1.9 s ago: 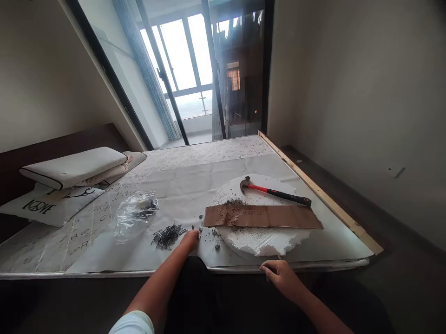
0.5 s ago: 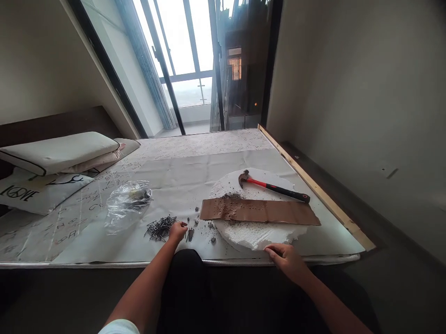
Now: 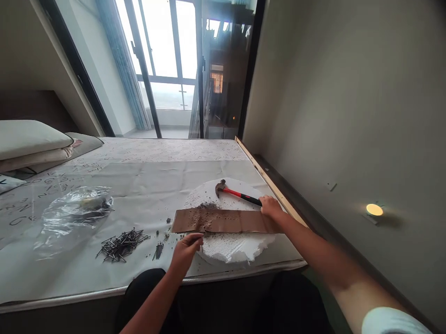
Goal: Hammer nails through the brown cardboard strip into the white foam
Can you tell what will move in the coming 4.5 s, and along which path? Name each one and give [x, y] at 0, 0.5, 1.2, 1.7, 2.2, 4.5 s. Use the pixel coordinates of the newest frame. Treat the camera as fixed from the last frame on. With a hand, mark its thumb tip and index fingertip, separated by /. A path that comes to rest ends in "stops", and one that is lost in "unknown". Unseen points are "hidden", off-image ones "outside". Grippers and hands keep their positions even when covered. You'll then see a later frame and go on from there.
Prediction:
red and black claw hammer: [240, 195] [239, 193] [245, 213] [257, 227] [241, 232] [240, 239]
small dark nail: [201, 242] [206, 256] [211, 211] [211, 211] [214, 214] hidden
left hand: [202, 240]/[202, 237] [208, 246]/[209, 245] [210, 213]/[214, 211] [212, 212]/[216, 210] [213, 215]/[216, 217] unknown
right hand: [257, 205]/[258, 201] [252, 202]/[252, 197] [257, 247]/[253, 241] [267, 266]/[261, 256] [256, 268]/[250, 260] [255, 280]/[250, 265]

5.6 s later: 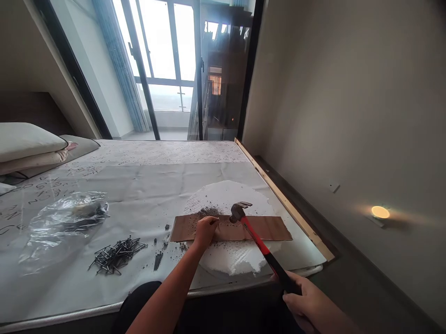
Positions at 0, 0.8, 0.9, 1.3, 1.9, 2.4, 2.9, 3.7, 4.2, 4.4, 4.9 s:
red and black claw hammer: [261, 245] [247, 239] [248, 232] [249, 232] [240, 246] [249, 252] [255, 253] [264, 245] [253, 242] stops
left hand: [219, 221]/[220, 222] [217, 223]/[221, 224] [217, 223]/[221, 225] [218, 224]/[221, 226] [199, 215]/[202, 208] [156, 248]/[155, 250] unknown
right hand: [283, 298]/[270, 278] [269, 282]/[258, 265] [266, 279]/[257, 264] [268, 279]/[258, 264] [264, 289]/[253, 275] [266, 299]/[257, 278] [274, 304]/[265, 281] [284, 294]/[272, 273] [273, 289]/[259, 271] [271, 288]/[258, 269] [272, 288]/[259, 267]

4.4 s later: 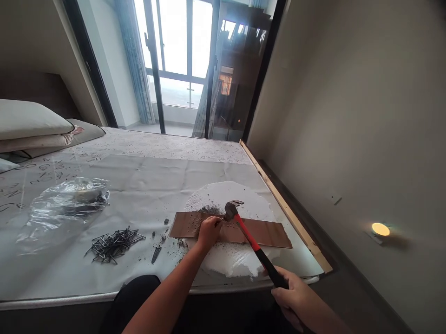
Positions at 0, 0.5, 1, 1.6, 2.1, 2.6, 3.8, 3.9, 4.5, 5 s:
red and black claw hammer: [254, 244] [254, 243] [251, 242] [253, 240] [252, 245] [259, 255] [267, 251] [265, 250] [253, 242] [255, 236]
left hand: [221, 223]/[224, 222] [221, 223]/[224, 222] [221, 224]/[225, 224] [219, 227]/[224, 227] [173, 213]/[176, 208] [156, 257]/[153, 258] [225, 223]/[227, 222] stops
right hand: [272, 293]/[258, 272] [273, 293]/[259, 270] [271, 290]/[258, 271] [270, 288]/[260, 268] [268, 294]/[257, 275] [275, 306]/[264, 285] [290, 306]/[274, 286] [288, 305]/[270, 282] [275, 289]/[260, 269] [271, 284]/[259, 267]

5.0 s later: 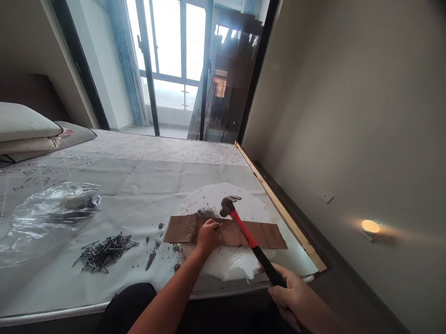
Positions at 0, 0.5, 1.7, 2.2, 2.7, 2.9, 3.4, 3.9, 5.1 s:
red and black claw hammer: [250, 239] [252, 236] [245, 252] [253, 245] [254, 247] [255, 247] [257, 235] [254, 244] [264, 250]
small dark nail: hidden hidden hidden hidden hidden [158, 240] [221, 225] [227, 225] [226, 227]
left hand: [220, 228]/[223, 230] [220, 228]/[223, 230] [149, 227]/[151, 226] [145, 269]/[145, 270] [149, 258]/[147, 261] [159, 239]/[157, 242] [222, 225]/[221, 226] [227, 226]/[227, 226] [224, 231]/[227, 231]
right hand: [266, 288]/[255, 271] [266, 288]/[256, 272] [261, 301]/[249, 282] [254, 269]/[248, 263] [256, 260]/[249, 252] [253, 241]/[248, 244] [251, 244]/[252, 245] [260, 265]/[251, 261] [267, 272]/[255, 267]

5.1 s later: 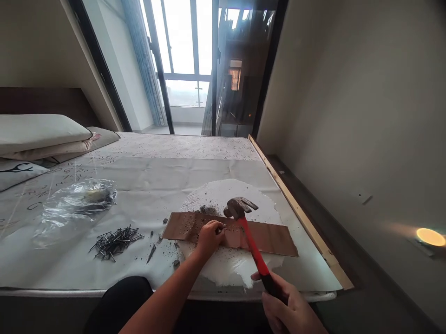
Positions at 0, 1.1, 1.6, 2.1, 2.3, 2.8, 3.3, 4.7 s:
red and black claw hammer: [258, 259] [250, 259] [257, 259] [267, 261] [268, 263] [268, 257] [268, 256] [263, 261]
small dark nail: hidden hidden hidden hidden [147, 231] [226, 227] [227, 227] [228, 230]
left hand: [221, 232]/[225, 231] [190, 223]/[195, 210] unknown
right hand: [255, 288]/[248, 277] [248, 287]/[245, 282] [260, 289]/[253, 284] [271, 281]/[269, 272] [270, 278]/[267, 270] [271, 274]/[266, 267] [271, 273]/[266, 266] [264, 304]/[259, 293]

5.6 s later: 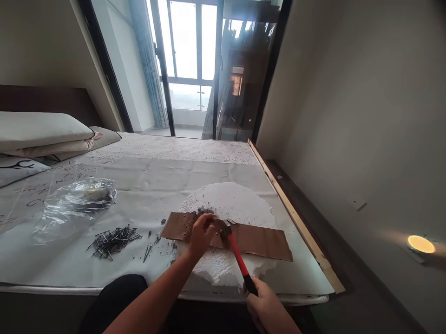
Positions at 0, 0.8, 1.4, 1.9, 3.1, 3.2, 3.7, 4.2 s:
red and black claw hammer: [240, 262] [246, 268] [247, 260] [251, 249] [258, 264] [261, 267] [249, 261] [259, 266]
small dark nail: hidden hidden [149, 245] [165, 231] [229, 230] stops
left hand: [211, 225]/[216, 218] [144, 259]/[142, 261] [148, 250]/[145, 254] [166, 226]/[163, 225] [229, 231]/[232, 233] [229, 231]/[232, 234] [227, 232]/[228, 237] [228, 233]/[232, 234]
right hand: [249, 302]/[248, 294] [250, 301]/[246, 296] [252, 295]/[249, 288] [258, 292]/[252, 281] [264, 305]/[254, 287] [265, 305]/[254, 285] [258, 307]/[249, 294] [261, 306]/[253, 292]

